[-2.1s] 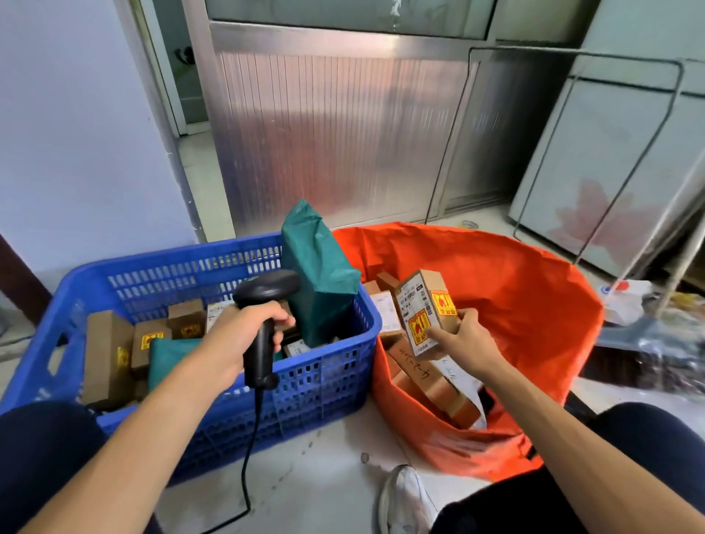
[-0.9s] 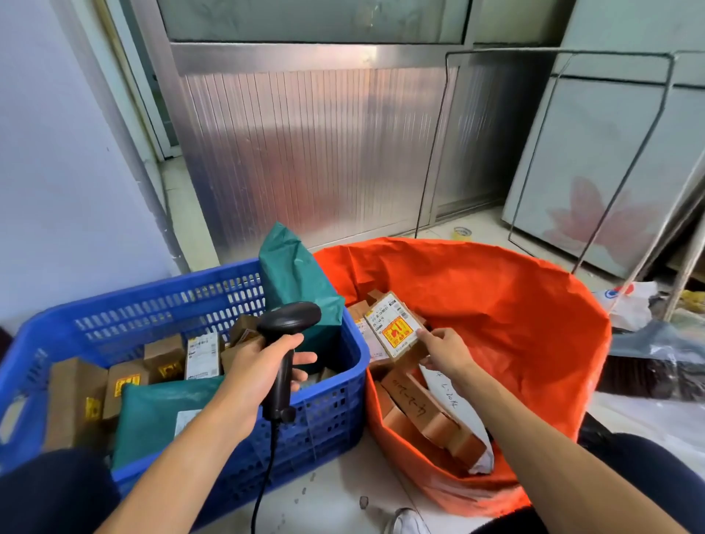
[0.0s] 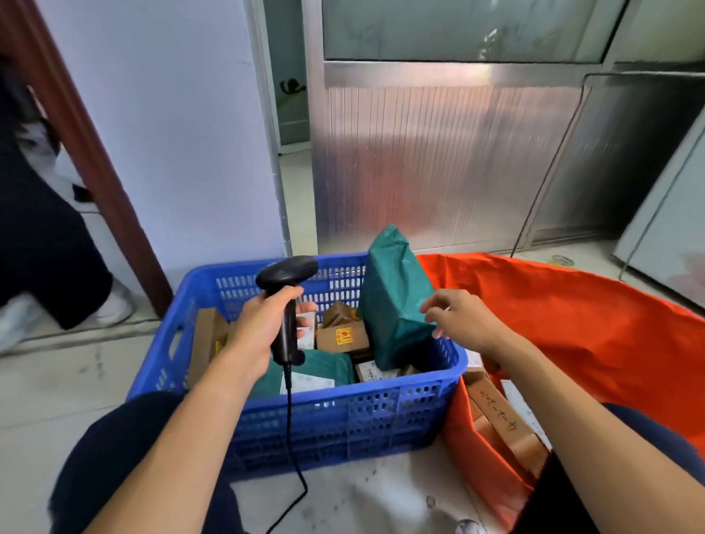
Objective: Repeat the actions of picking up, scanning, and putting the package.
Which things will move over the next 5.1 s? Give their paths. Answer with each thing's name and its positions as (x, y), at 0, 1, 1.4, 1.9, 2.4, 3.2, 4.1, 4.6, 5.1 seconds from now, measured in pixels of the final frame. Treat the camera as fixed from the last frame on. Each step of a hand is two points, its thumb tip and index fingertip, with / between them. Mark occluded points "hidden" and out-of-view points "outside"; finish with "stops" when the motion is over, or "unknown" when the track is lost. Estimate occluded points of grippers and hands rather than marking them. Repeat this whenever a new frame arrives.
black corded barcode scanner: (285, 299) (119, 334) (109, 322) (93, 333) (112, 324) (151, 293) (310, 307) (291, 297) (315, 302)
flat cardboard box labelled 12V4A-5525: (207, 344) (207, 344) (207, 344) (204, 340) (223, 345) (269, 307) (401, 286) (398, 300) (405, 347)
left hand: (305, 291)/(304, 294) (139, 326)/(146, 327) (125, 326)/(126, 330) (107, 334)/(108, 342) (126, 326)/(129, 331) (164, 305)/(159, 306) (345, 293)/(335, 305) (323, 280)/(320, 294) (346, 290)/(340, 299)
right hand: (436, 314)/(424, 317) (255, 320)/(255, 331) (224, 335)/(225, 339) (184, 380)/(183, 378) (198, 366)/(223, 358) (271, 320)/(279, 318) (396, 336)/(394, 327) (445, 304)/(434, 297) (444, 312)/(432, 315)

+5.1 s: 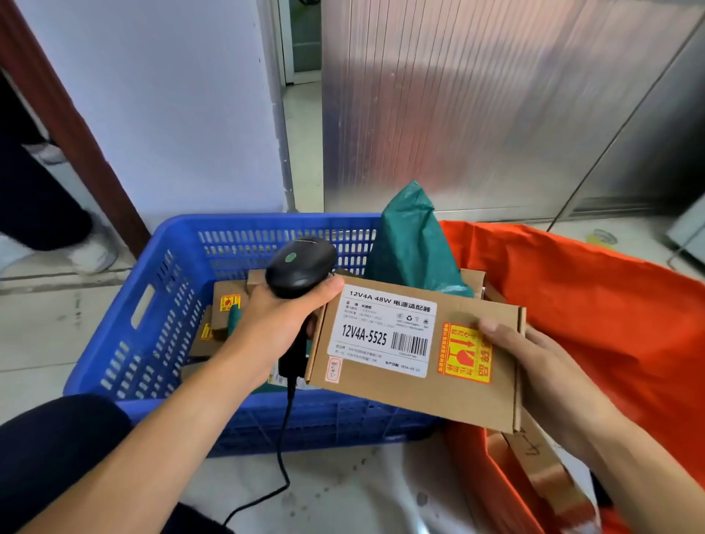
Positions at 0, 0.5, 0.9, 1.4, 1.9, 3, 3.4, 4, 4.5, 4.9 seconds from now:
black corded barcode scanner: (297, 292) (293, 292) (309, 301) (348, 335) (349, 338) (368, 327) (403, 329) (425, 336) (426, 330) (413, 319)
flat cardboard box labelled 12V4A-5525: (414, 350) (408, 354) (462, 330) (482, 316) (482, 316) (530, 319) (610, 351) (579, 383) (533, 353) (513, 307)
left hand: (342, 280)/(334, 288) (335, 281)/(323, 277) (348, 293)/(342, 309) (392, 346)/(376, 354) (390, 349)/(383, 352) (402, 338)/(397, 351) (438, 340)/(433, 349) (457, 348)/(444, 362) (458, 339)/(445, 356) (444, 327)/(433, 344)
right hand: (480, 328)/(458, 320) (467, 329)/(449, 329) (497, 304)/(504, 307) (518, 296)/(528, 298) (519, 295)/(529, 295) (559, 299)/(569, 304) (623, 335)/(639, 351) (594, 361)/(607, 393) (542, 369)/(558, 384) (517, 331)/(529, 345)

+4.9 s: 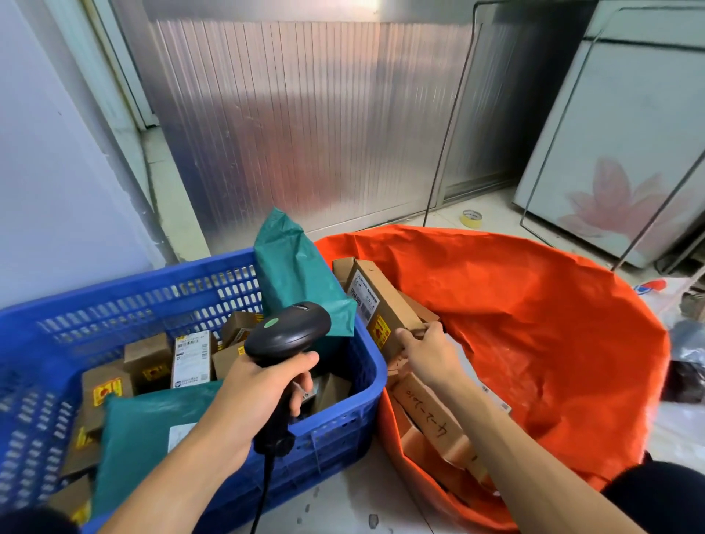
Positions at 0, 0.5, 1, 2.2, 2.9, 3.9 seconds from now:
black corded barcode scanner: (283, 356) (260, 352) (270, 352) (33, 387) outside outside
flat cardboard box labelled 12V4A-5525: (381, 310) (378, 284) (385, 311) hidden hidden hidden
left hand: (316, 354)/(309, 375) (295, 349)/(289, 378) (304, 349)/(296, 382) (93, 365)/(87, 384) outside outside
right hand: (402, 328)/(417, 336) (394, 322)/(410, 320) (420, 326)/(421, 333) (272, 314)/(269, 315) (157, 338)/(152, 348) (149, 376)/(162, 360)

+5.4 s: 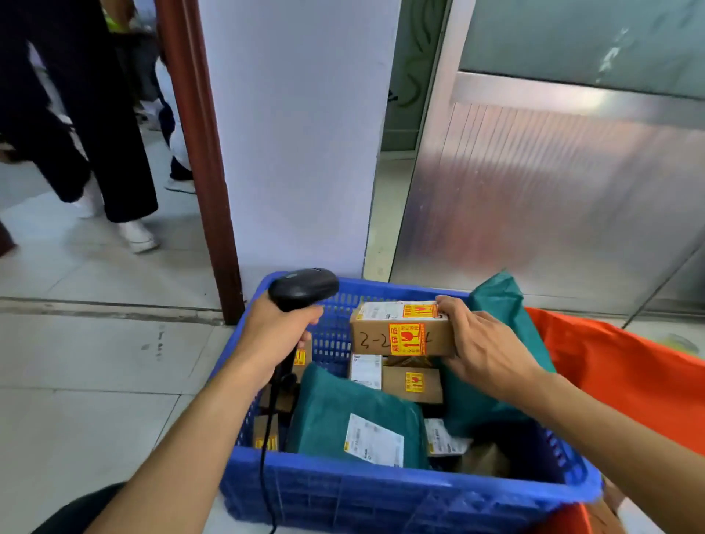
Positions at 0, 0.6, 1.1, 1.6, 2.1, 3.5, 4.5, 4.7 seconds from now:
black corded barcode scanner: (295, 310) (335, 390) (394, 450) (353, 393) (415, 416) (441, 460) (446, 452) (473, 448)
small cardboard box with yellow stickers and handwritten 2-2: (403, 328) (491, 419) (506, 450) (431, 426) (480, 505) (553, 454) (581, 473) (601, 489)
left hand: (315, 311)/(313, 306) (377, 380)/(374, 387) (434, 436)/(429, 435) (389, 382)/(385, 385) (452, 426)/(448, 422) (491, 476)/(475, 487) (492, 462)/(478, 454) (516, 459)/(506, 456)
right hand: (447, 367)/(443, 315) (532, 477)/(552, 409) (571, 487)/(554, 420) outside/(443, 486) outside/(483, 451) (523, 460)/(555, 431) (542, 477)/(582, 448) (569, 499)/(607, 470)

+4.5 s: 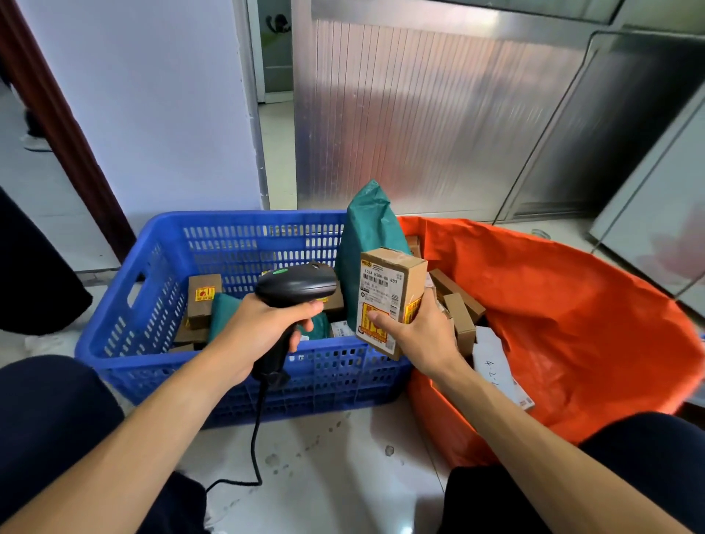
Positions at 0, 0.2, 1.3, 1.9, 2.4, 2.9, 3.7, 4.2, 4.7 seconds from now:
black corded barcode scanner: (289, 306) (310, 299) (395, 281) (390, 286) (376, 279) (296, 278) (131, 266) (59, 292) (181, 254)
small cardboard box with yellow stickers and handwritten 2-2: (390, 302) (404, 309) (525, 367) (507, 366) (504, 368) (496, 384) hidden hidden hidden
left hand: (322, 304)/(317, 304) (340, 299)/(337, 301) (416, 279)/(415, 283) (410, 284)/(405, 294) (396, 277)/(392, 288) (319, 276)/(317, 282) (157, 259)/(158, 264) (90, 287)/(91, 297) (198, 254)/(198, 257)
right hand: (371, 314)/(404, 292) (389, 324)/(421, 303) (532, 362)/(551, 347) (514, 391)/(532, 371) (516, 372)/(520, 348) (447, 313)/(445, 308) (297, 278)/(299, 279) (229, 271)/(234, 275) (302, 278)/(306, 278)

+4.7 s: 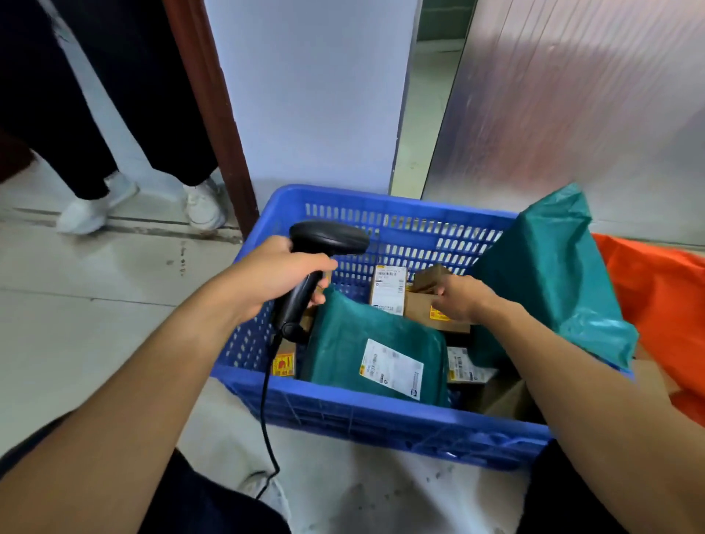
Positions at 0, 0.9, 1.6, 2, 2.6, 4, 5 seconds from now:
black corded barcode scanner: (314, 262) (320, 252) (312, 250) (311, 249) (305, 248) (308, 295) (449, 344)
cardboard box with large white label and yellow stickers: (436, 312) (430, 310) (432, 309) (429, 307) (431, 307) (579, 315) (526, 455)
left hand: (334, 266)/(332, 269) (338, 247)/(333, 261) (330, 244)/(327, 256) (329, 243)/(327, 253) (323, 242)/(321, 252) (351, 292)/(350, 293) (509, 366)/(504, 350)
right hand: (437, 299)/(440, 298) (440, 324)/(437, 292) (446, 310)/(446, 282) (438, 330)/(444, 293) (441, 328)/(443, 295) (659, 326)/(582, 310) (514, 493)/(494, 422)

